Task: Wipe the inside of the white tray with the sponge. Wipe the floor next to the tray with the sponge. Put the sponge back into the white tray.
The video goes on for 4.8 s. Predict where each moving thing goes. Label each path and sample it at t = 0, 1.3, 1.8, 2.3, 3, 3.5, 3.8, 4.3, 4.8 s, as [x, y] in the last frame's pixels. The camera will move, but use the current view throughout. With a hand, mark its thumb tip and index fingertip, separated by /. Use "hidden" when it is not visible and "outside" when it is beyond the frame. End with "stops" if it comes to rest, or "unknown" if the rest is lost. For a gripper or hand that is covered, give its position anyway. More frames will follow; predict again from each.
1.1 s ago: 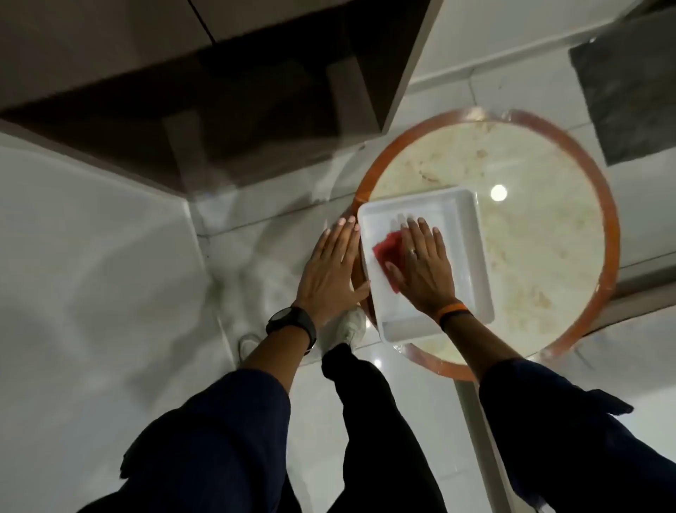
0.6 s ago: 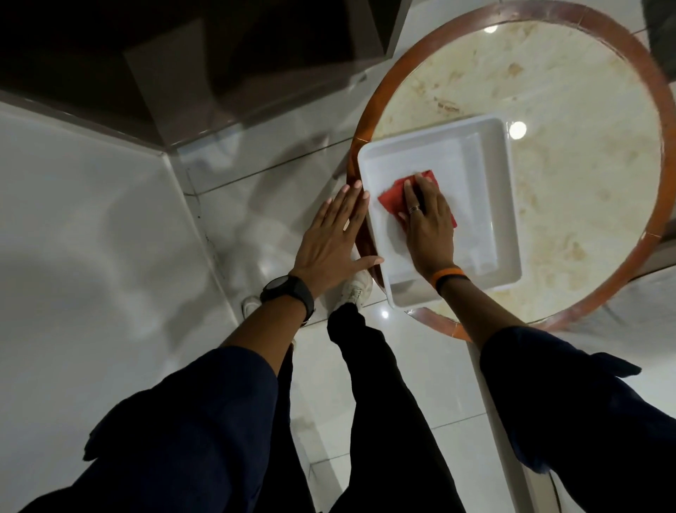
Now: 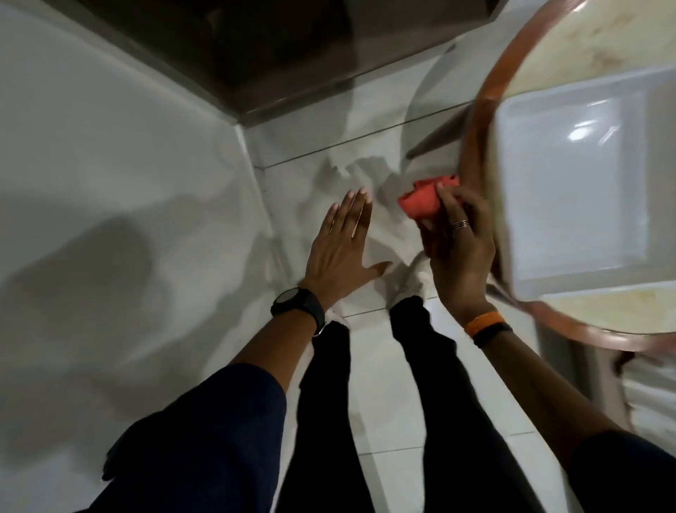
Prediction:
red sponge: [428, 200] [266, 202] [261, 191] [271, 222] [268, 212] [284, 258] [294, 275] [393, 215] [567, 195]
left hand: [383, 264]/[355, 205] [266, 230]/[255, 197] [268, 233]/[256, 201] [273, 235]/[263, 206] [260, 229]/[254, 196] [264, 248]/[260, 216] [271, 261]/[267, 224] [353, 232]/[332, 172] [538, 240]/[527, 165]
right hand: [421, 224]/[430, 196] [266, 199]/[266, 199] [258, 191]/[264, 194] [268, 223]/[273, 221] [264, 205]/[266, 207] [287, 259]/[287, 245] [302, 277]/[298, 269] [404, 240]/[401, 205] [544, 228]/[562, 186]

